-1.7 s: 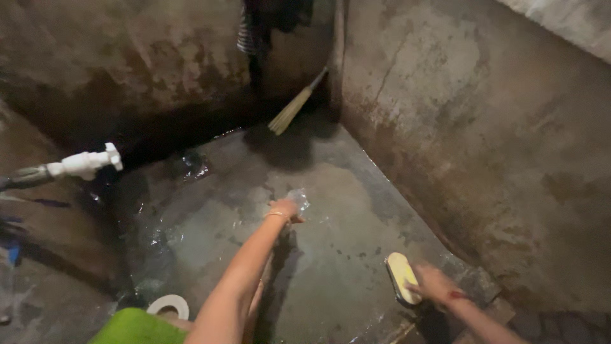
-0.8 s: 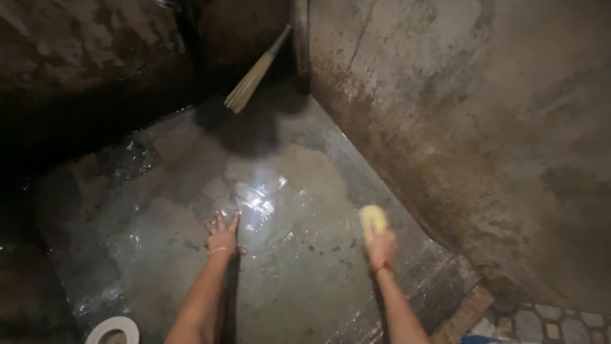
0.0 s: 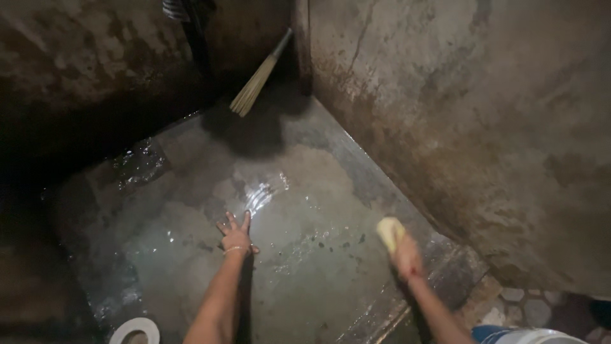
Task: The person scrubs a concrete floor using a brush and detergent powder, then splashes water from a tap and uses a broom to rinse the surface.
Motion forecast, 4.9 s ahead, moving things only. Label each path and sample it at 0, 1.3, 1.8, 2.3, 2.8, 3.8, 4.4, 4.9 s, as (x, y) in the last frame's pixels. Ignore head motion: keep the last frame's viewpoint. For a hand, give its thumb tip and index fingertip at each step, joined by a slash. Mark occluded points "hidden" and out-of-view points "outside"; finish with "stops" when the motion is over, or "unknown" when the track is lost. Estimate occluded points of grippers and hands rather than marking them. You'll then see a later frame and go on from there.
yellow scrub brush: (393, 237) (312, 233) (424, 234) (295, 199) (335, 232) (312, 263) (309, 243) (288, 260)
left hand: (258, 253)/(247, 210) (259, 249)/(250, 208) (260, 249)/(246, 207) (262, 246)/(252, 203) (260, 248)/(250, 204) (282, 182)/(261, 169) (264, 241)/(250, 208) (272, 232)/(265, 220)
right hand: (391, 243)/(397, 225) (307, 248)/(318, 242) (403, 229)/(416, 223) (299, 212)/(296, 194) (328, 242)/(342, 236) (312, 278)/(311, 254) (301, 259)/(312, 238) (576, 283)/(556, 216)

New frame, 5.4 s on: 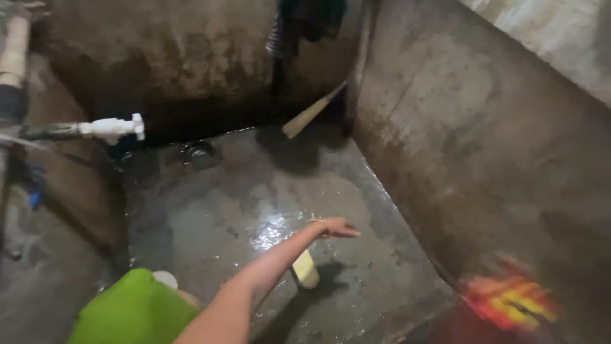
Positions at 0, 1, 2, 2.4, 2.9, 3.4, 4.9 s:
red and yellow detergent box: (508, 301) (293, 189) (285, 202) (293, 199) (297, 206) (297, 197) (304, 213)
left hand: (358, 238)/(354, 229) (261, 196)/(273, 172) (272, 205)/(279, 184) (275, 198)/(284, 184) (279, 209)/(293, 193) (279, 205)/(290, 186) (291, 218)/(297, 207)
right hand: (442, 262)/(453, 232) (322, 225)/(309, 215) (311, 217)/(310, 211) (311, 212)/(313, 207) (305, 217)/(305, 213) (309, 201)/(313, 199) (405, 170)/(409, 162)

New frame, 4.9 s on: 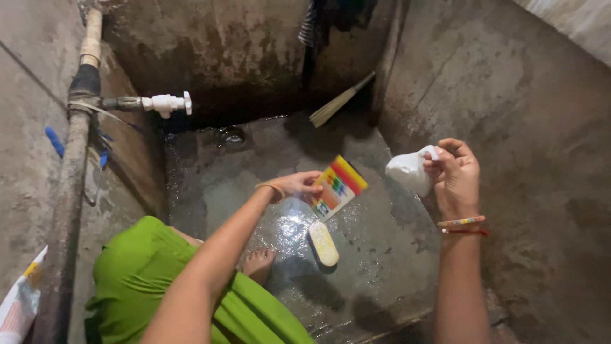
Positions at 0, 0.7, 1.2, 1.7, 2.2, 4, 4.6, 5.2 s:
red and yellow detergent box: (333, 188) (345, 155) (377, 154) (375, 160) (452, 106) hidden hidden hidden
white knotted pouch of detergent powder: (411, 172) (372, 165) (403, 174) (406, 157) (366, 140) (350, 131) (355, 131) (362, 131)
left hand: (321, 191)/(328, 183) (326, 148)/(360, 158) (350, 148)/(371, 154) (352, 152)/(373, 159) (360, 133)/(372, 134) (351, 134)/(356, 135) (356, 133)/(362, 135) (362, 137)/(365, 140)
right hand: (438, 150)/(442, 142) (400, 158)/(402, 149) (408, 167)/(400, 159) (396, 171)/(401, 159) (462, 116)/(508, 95) outside outside outside

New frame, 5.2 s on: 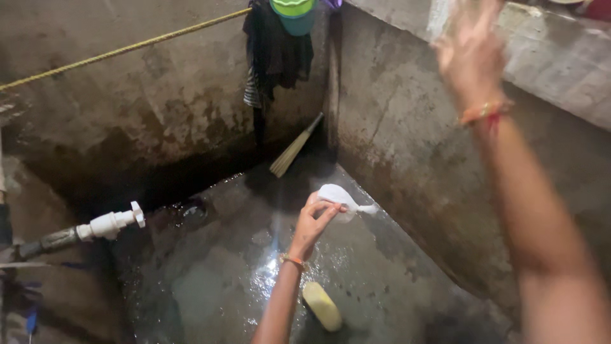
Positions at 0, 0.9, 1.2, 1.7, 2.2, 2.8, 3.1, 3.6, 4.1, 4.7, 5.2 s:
white knotted pouch of detergent powder: (337, 202) (381, 252) (387, 259) (383, 255) (372, 264) (372, 260) (365, 263) (369, 266) (362, 265) (347, 242) (353, 252)
left hand: (339, 209)/(343, 210) (384, 255)/(383, 234) (386, 248)/(382, 239) (376, 241)/(371, 238) (374, 242)/(370, 239) (372, 243)/(372, 241) (369, 242)/(366, 240) (369, 245)/(366, 241) (367, 243)/(365, 239) (320, 215)/(323, 212) (352, 228)/(352, 224)
right hand: (439, 46)/(464, 23) (400, 229)/(396, 227) (398, 234)/(395, 235) (387, 247)/(390, 241) (386, 247)/(389, 246) (385, 245)/(383, 238) (378, 247)/(378, 244) (382, 247)/(383, 245) (379, 244)/(377, 241) (376, 256)/(371, 248) (380, 252)/(381, 238)

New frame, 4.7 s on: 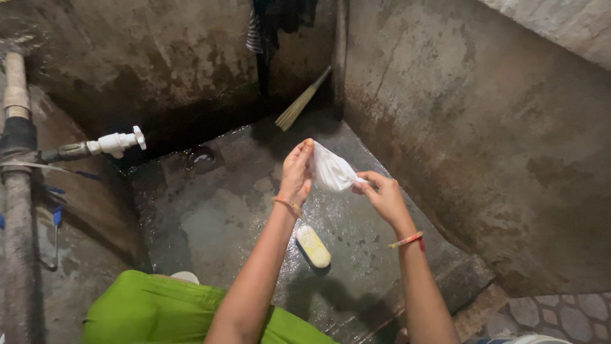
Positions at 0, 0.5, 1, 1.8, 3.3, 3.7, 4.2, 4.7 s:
white knotted pouch of detergent powder: (332, 170) (335, 176) (347, 185) (347, 206) (342, 209) (343, 194) (346, 196) (372, 206)
left hand: (309, 144)/(312, 143) (335, 152)/(336, 151) (353, 185)/(353, 169) (349, 202)/(350, 204) (343, 194)/(344, 202) (340, 180)/(344, 185) (342, 179)/(346, 187) (364, 187)/(372, 191)
right hand: (358, 183)/(355, 178) (360, 175)/(363, 165) (355, 172)/(356, 170) (349, 199)/(352, 197) (408, 191)/(412, 191) (463, 232)/(468, 234) (476, 237)/(482, 242) (402, 207)/(370, 194)

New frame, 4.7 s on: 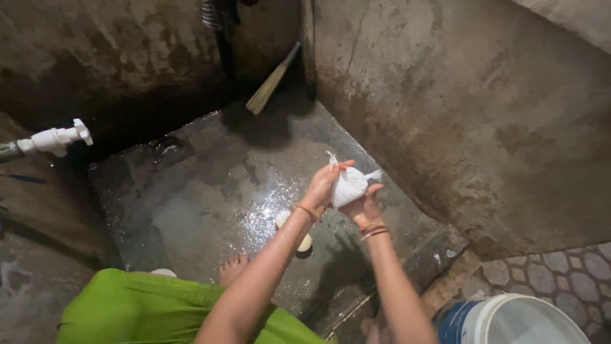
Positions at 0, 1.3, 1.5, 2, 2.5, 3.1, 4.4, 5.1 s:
white knotted pouch of detergent powder: (348, 185) (439, 195) (438, 191) (431, 177) (406, 141) (356, 89) (71, 89) (219, 85)
left hand: (338, 166)/(347, 170) (304, 145)/(309, 139) (288, 145)/(293, 139) (301, 152)/(307, 148) (271, 138)/(278, 134) (233, 136)/(240, 131) (188, 176)/(192, 171) (50, 145)/(20, 145)
right hand: (378, 183)/(346, 173) (433, 182)/(447, 182) (431, 182)/(444, 181) (425, 170)/(440, 169) (402, 134)/(416, 132) (358, 81)/(368, 78) (62, 89)/(75, 77) (213, 73)/(225, 65)

